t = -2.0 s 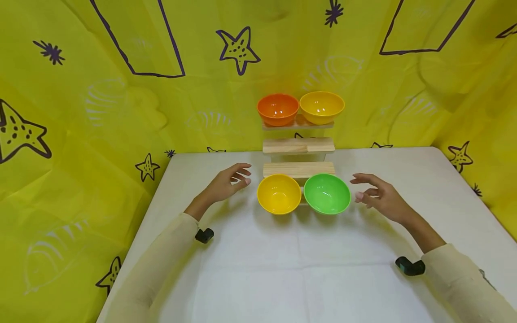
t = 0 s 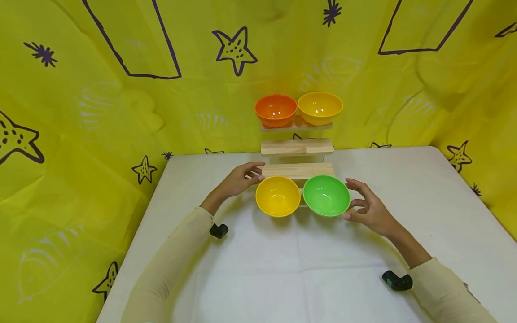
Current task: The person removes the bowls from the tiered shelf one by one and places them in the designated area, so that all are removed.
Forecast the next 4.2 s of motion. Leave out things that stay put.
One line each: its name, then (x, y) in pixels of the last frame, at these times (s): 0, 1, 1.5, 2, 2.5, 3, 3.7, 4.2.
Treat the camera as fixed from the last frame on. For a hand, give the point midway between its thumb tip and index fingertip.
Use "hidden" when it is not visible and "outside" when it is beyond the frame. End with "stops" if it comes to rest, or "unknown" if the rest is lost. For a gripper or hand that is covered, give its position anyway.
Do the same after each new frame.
green plastic bowl: (326, 196) (326, 196) (326, 196) (326, 196) (326, 197) (328, 197) (336, 203) (336, 219)
right hand: (350, 198) (342, 198) (340, 197) (339, 198) (338, 198) (339, 199) (348, 205) (348, 219)

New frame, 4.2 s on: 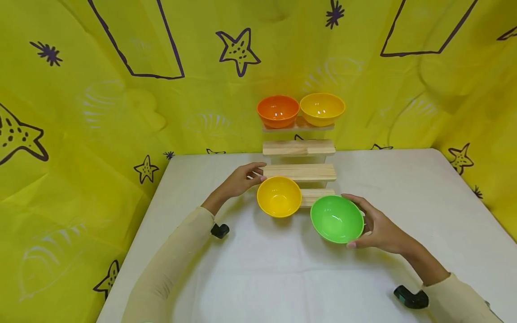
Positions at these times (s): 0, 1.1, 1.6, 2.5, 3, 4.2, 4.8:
green plastic bowl: (337, 220) (318, 247) (305, 251) (285, 257) (273, 261) (249, 256) (246, 256)
right hand: (350, 220) (330, 245) (317, 250) (296, 255) (283, 258) (257, 253) (256, 254)

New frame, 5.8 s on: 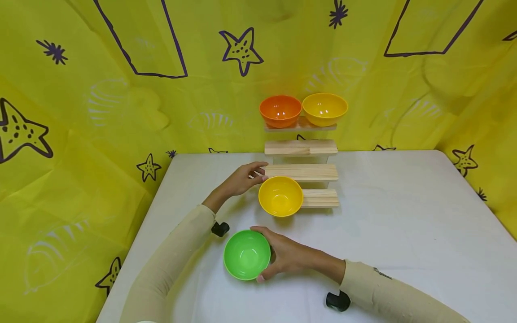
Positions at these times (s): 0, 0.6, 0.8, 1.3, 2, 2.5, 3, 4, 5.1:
right hand: (257, 253) (263, 252) (267, 253) (280, 257) (304, 248) (316, 226) (315, 209) (296, 202) (289, 197)

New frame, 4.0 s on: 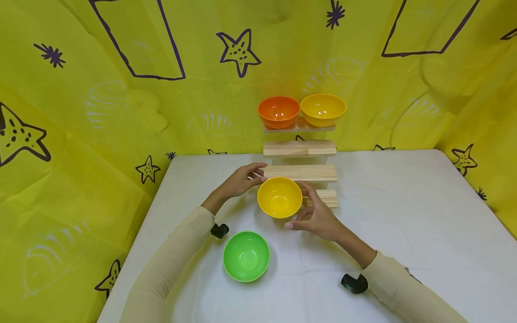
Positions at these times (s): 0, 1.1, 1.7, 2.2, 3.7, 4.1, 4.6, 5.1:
yellow plastic bowl: (279, 198) (279, 198) (280, 198) (286, 202) (294, 219) (296, 225) (300, 232) (300, 239)
right hand: (295, 203) (288, 198) (289, 199) (294, 203) (303, 219) (306, 224) (311, 231) (311, 237)

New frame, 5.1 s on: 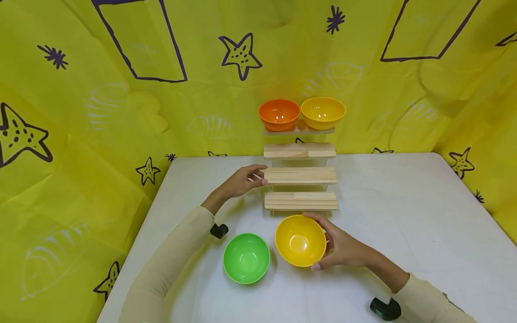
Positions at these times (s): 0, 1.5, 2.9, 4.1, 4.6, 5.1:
yellow plastic bowl: (301, 240) (296, 257) stops
right hand: (311, 239) (306, 253) (309, 253) (338, 190) (351, 157) (352, 139)

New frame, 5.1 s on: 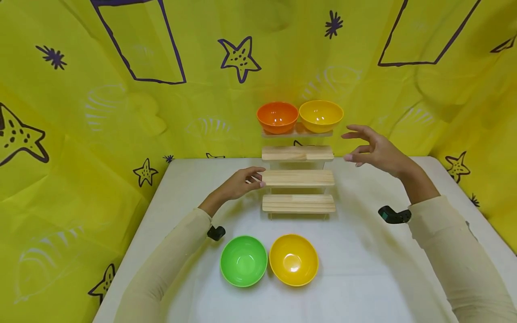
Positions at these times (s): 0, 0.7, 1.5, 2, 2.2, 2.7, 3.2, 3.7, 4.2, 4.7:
yellow plastic bowl: (321, 117) (321, 117) (321, 117) (321, 117) (321, 117) (321, 117) (321, 117) (322, 119) (327, 123) (329, 133)
right hand: (350, 143) (348, 123) (337, 115) (336, 112) (335, 113) (334, 112) (334, 113) (334, 115) (339, 121) (341, 132)

